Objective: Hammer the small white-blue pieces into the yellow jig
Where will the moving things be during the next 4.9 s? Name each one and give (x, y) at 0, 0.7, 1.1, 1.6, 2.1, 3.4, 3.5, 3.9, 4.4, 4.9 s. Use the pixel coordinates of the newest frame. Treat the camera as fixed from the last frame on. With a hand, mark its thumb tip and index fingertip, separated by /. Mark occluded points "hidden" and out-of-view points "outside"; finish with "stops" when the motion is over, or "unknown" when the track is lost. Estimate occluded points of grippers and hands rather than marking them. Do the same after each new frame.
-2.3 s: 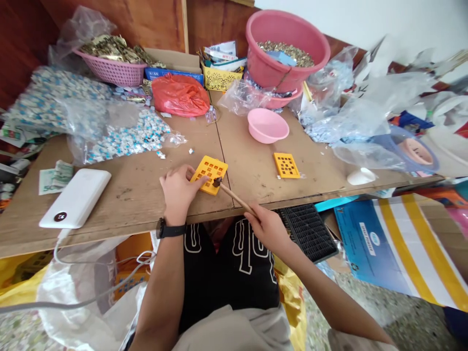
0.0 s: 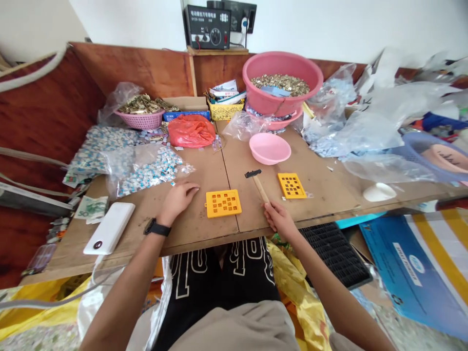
small wooden-handled hammer: (260, 187) (255, 190) (238, 198) (242, 197) (255, 191) (252, 193) (252, 193) (234, 207) (254, 195) (257, 194)
left hand: (196, 189)/(200, 189) (218, 197)/(216, 203) (199, 196)/(191, 185) (174, 186)/(176, 184) (188, 194)/(185, 193) (216, 203)/(216, 203) (217, 203)/(215, 197) (220, 215)/(215, 201) (174, 184)/(175, 184) (214, 191)/(216, 190)
right hand: (263, 203)/(264, 208) (262, 207)/(261, 211) (252, 218)/(250, 215) (253, 215)/(253, 215) (259, 209)/(260, 213) unknown

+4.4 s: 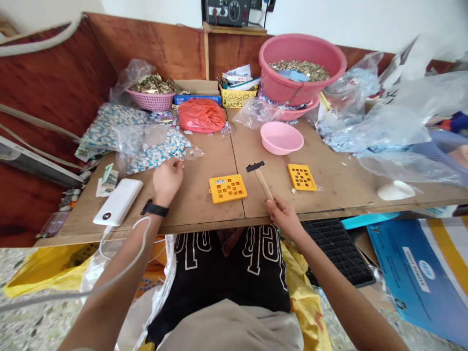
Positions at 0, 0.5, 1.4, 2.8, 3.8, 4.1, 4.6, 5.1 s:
small wooden-handled hammer: (263, 181) (265, 180) (252, 183) (265, 174) (265, 174) (266, 174) (267, 174) (259, 181)
left hand: (181, 165)/(182, 166) (222, 174)/(223, 174) (227, 179)/(231, 185) (190, 150)/(188, 151) (209, 160)/(210, 159) (229, 179)/(233, 179) (232, 188)/(234, 192) (233, 188)/(235, 194)
right hand: (266, 201)/(266, 205) (268, 197)/(268, 203) (261, 201)/(262, 206) (266, 191)/(265, 196) (267, 191)/(265, 195) (267, 191)/(266, 195) (268, 191)/(267, 195) (264, 200)/(266, 203)

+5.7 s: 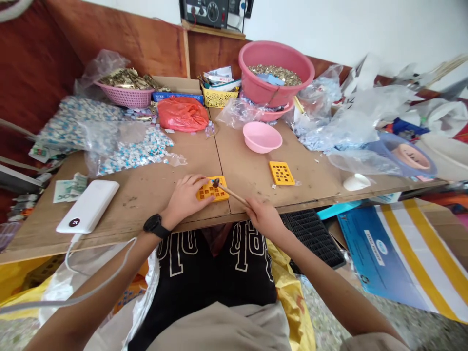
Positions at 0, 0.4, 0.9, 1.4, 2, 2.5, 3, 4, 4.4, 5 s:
small wooden-handled hammer: (231, 193) (246, 179) (247, 176) (248, 176) (248, 176) (248, 176) (248, 175) (249, 175) (251, 175) (249, 180)
clear plastic bag: (126, 147) (126, 147) (138, 137) (140, 123) (143, 100) (139, 58) (143, 96) stops
heap of small white-blue pieces: (138, 151) (138, 151) (147, 146) (168, 151) (193, 158) stops
left hand: (212, 195)/(211, 182) (182, 165)/(181, 159) (143, 129)/(140, 130) unknown
right hand: (248, 206)/(246, 206) (249, 197)/(251, 201) (249, 191)/(251, 197) (251, 191)/(252, 197) (251, 192)/(252, 197) (252, 192)/(252, 197) (251, 192)/(252, 197) (252, 190)/(252, 196) (253, 191)/(253, 195) (256, 200)/(256, 202)

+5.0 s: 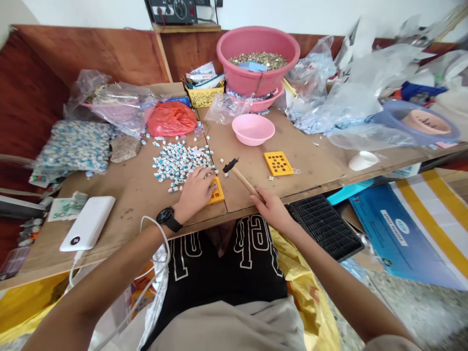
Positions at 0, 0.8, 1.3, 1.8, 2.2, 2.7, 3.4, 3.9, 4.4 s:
small wooden-handled hammer: (241, 177) (240, 178) (245, 174) (246, 175) (234, 182) (235, 182) (227, 178) (235, 177) (235, 176)
left hand: (215, 186)/(217, 183) (173, 195)/(175, 193) (186, 194)/(185, 195) (196, 192)/(195, 197) (195, 193)/(195, 196) (193, 195)/(192, 191) (174, 191)/(178, 190) (180, 195)/(185, 194) (205, 191)/(207, 192)
right hand: (251, 196)/(252, 198) (245, 198)/(251, 203) (249, 193)/(252, 197) (249, 193)/(251, 197) (244, 201)/(246, 202) (243, 200)/(245, 198) (236, 199)/(237, 199) (238, 196)/(239, 198) (239, 195)/(239, 199)

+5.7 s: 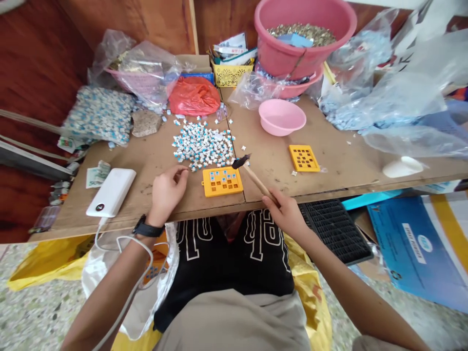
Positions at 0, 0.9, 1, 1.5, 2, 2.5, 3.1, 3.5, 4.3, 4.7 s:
small wooden-handled hammer: (253, 176) (260, 173) (260, 173) (261, 172) (230, 184) (246, 174) (249, 173) (250, 173) (251, 172) (249, 177)
left hand: (186, 172)/(189, 172) (197, 176)/(200, 173) (206, 180)/(210, 179) (212, 183)/(217, 186) (192, 177)/(192, 170) (190, 169)/(193, 167) (197, 170)/(196, 168) (192, 170)/(197, 168) (220, 181)/(222, 182) (218, 182)/(221, 182)

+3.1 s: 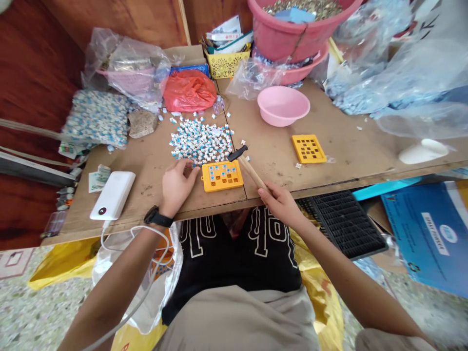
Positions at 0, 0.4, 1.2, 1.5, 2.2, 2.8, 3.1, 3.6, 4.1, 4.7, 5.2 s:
small wooden-handled hammer: (249, 169) (249, 169) (251, 168) (249, 172) (242, 184) (255, 169) (258, 168) (258, 166) (258, 166) (248, 184) (257, 172)
left hand: (196, 168)/(194, 167) (191, 169)/(195, 166) (218, 178)/(222, 179) (217, 180)/(220, 180) (192, 171)/(194, 167) (201, 163)/(202, 163) (203, 169)/(202, 164) (235, 177)/(233, 179) (233, 179)/(228, 183) (204, 174)/(204, 167) (208, 160)/(210, 163)
right hand: (258, 190)/(261, 198) (260, 190)/(262, 198) (259, 189)/(259, 196) (261, 195)/(261, 198) (258, 203)/(259, 205) (264, 191)/(264, 195) (266, 190)/(265, 194) (265, 190)/(266, 196) (266, 190)/(264, 194) (268, 201)/(267, 199) (266, 194)/(266, 195)

